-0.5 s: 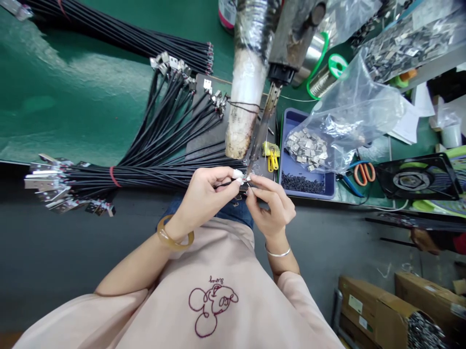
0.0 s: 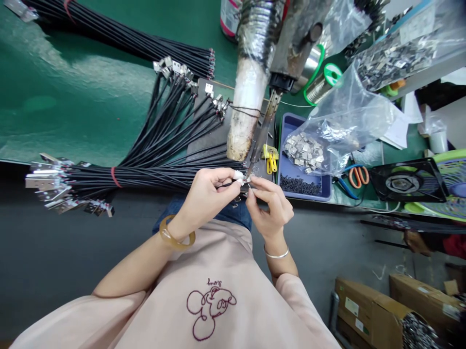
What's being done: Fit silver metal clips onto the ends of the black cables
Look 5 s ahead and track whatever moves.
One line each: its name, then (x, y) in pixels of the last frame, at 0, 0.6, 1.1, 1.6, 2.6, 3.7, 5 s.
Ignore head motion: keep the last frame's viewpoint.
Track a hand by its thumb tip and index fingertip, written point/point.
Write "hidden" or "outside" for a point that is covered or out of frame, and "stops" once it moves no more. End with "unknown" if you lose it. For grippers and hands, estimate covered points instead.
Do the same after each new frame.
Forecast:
black cable with silver metal end: (228, 183) (228, 185) (228, 183) (226, 186) (229, 185) (221, 193) (224, 192)
tiny black sleeve: hidden hidden hidden hidden hidden (298, 177) (248, 186)
left hand: (243, 183)/(242, 190) (242, 186)/(248, 188) (241, 184)/(246, 189) (242, 185)/(243, 187) (241, 184)/(243, 186) (240, 198)/(238, 200) (239, 192)/(237, 198)
right hand: (249, 190)/(249, 193) (251, 186)/(250, 191) (251, 188)/(250, 193) (250, 188)/(251, 193) (248, 188)/(249, 193) (300, 173)/(300, 177) (248, 184)/(246, 184)

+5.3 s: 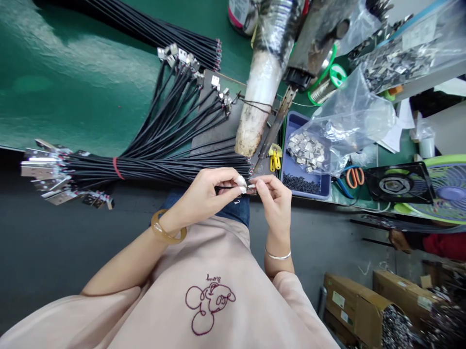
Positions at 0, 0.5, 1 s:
right hand: (257, 181)/(250, 182) (284, 190)/(283, 177) (302, 200)/(306, 192)

